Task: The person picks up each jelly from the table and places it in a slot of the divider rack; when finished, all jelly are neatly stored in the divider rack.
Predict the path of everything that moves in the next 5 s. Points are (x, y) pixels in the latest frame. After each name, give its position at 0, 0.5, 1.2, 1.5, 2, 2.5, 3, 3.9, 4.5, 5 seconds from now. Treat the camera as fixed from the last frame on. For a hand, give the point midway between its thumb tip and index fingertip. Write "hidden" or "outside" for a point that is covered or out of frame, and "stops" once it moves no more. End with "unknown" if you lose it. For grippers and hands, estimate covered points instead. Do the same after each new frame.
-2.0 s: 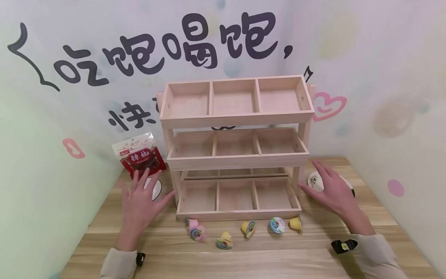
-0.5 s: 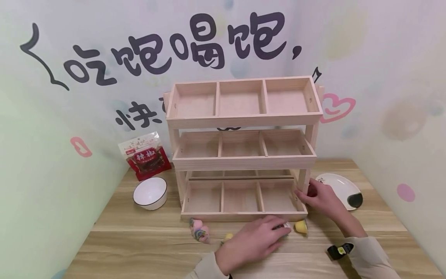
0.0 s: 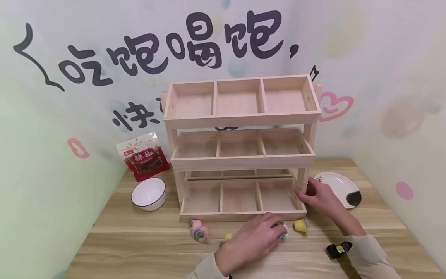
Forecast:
white jelly cup: (282, 232) (282, 233) (283, 223) (276, 208) (272, 195) (271, 199) (273, 197) (271, 198) (271, 199) (268, 198)
left hand: (283, 234) (284, 234) (286, 221) (279, 208) (275, 196) (273, 200) (277, 200) (270, 202) (272, 201) (298, 228)

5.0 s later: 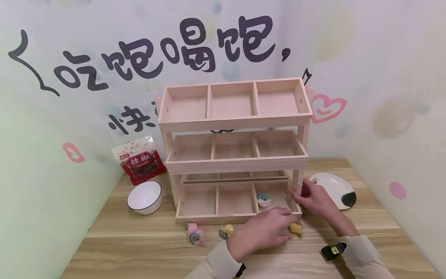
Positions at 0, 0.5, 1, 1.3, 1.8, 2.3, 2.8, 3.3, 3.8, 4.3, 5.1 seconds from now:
yellow jelly cup: (295, 228) (296, 229) (294, 234) (290, 233) (289, 234) (287, 222) (279, 197) stops
left hand: (293, 230) (294, 236) (294, 236) (290, 233) (292, 236) (292, 225) (283, 200) (283, 201) (280, 202) (280, 202) (276, 201)

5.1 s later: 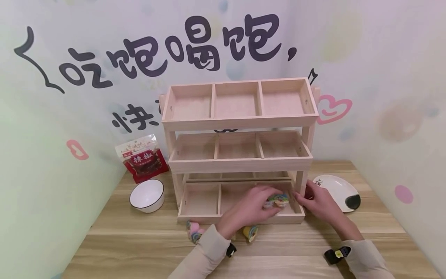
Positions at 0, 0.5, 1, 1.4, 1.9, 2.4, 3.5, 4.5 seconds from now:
yellow jelly cup: (250, 232) (250, 232) (248, 229) (252, 232) (255, 231) (252, 215) (247, 199) (249, 201)
left hand: (280, 202) (261, 219) (254, 236) (255, 239) (259, 234) (255, 217) (250, 200) (251, 200)

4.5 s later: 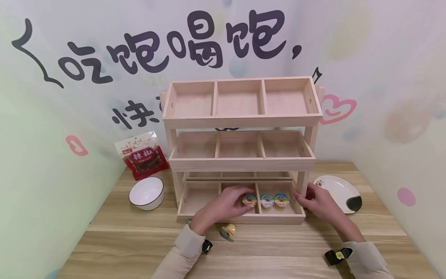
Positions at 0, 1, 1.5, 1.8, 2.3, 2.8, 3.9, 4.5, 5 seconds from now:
yellow jelly cup: (228, 232) (231, 233) (229, 234) (226, 235) (233, 236) (231, 215) (235, 201) stops
left hand: (252, 200) (231, 234) (235, 240) (236, 242) (238, 241) (237, 217) (240, 204) stops

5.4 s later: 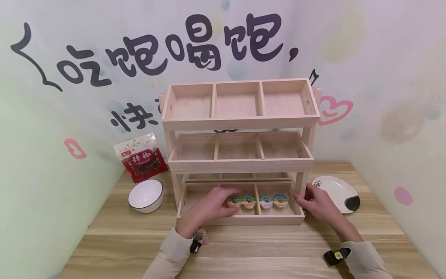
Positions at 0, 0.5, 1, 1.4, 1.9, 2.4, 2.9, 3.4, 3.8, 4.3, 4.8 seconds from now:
pink jelly cup: (201, 236) (201, 236) (201, 236) (201, 235) (208, 234) (208, 234) (207, 237) (206, 218) (206, 202) (209, 204) (209, 203)
left hand: (239, 201) (221, 212) (212, 226) (207, 234) (215, 231) (216, 236) (212, 241) (211, 219) (210, 203) (212, 205) (213, 205)

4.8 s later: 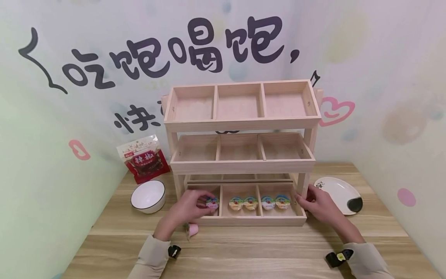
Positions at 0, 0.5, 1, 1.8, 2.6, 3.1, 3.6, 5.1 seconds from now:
pink jelly cup: (192, 229) (192, 229) (192, 229) (192, 230) (201, 239) (202, 240) (208, 237) (202, 203)
left hand: (215, 206) (214, 206) (212, 203) (192, 228) (208, 240) (211, 242) (213, 235) (206, 204)

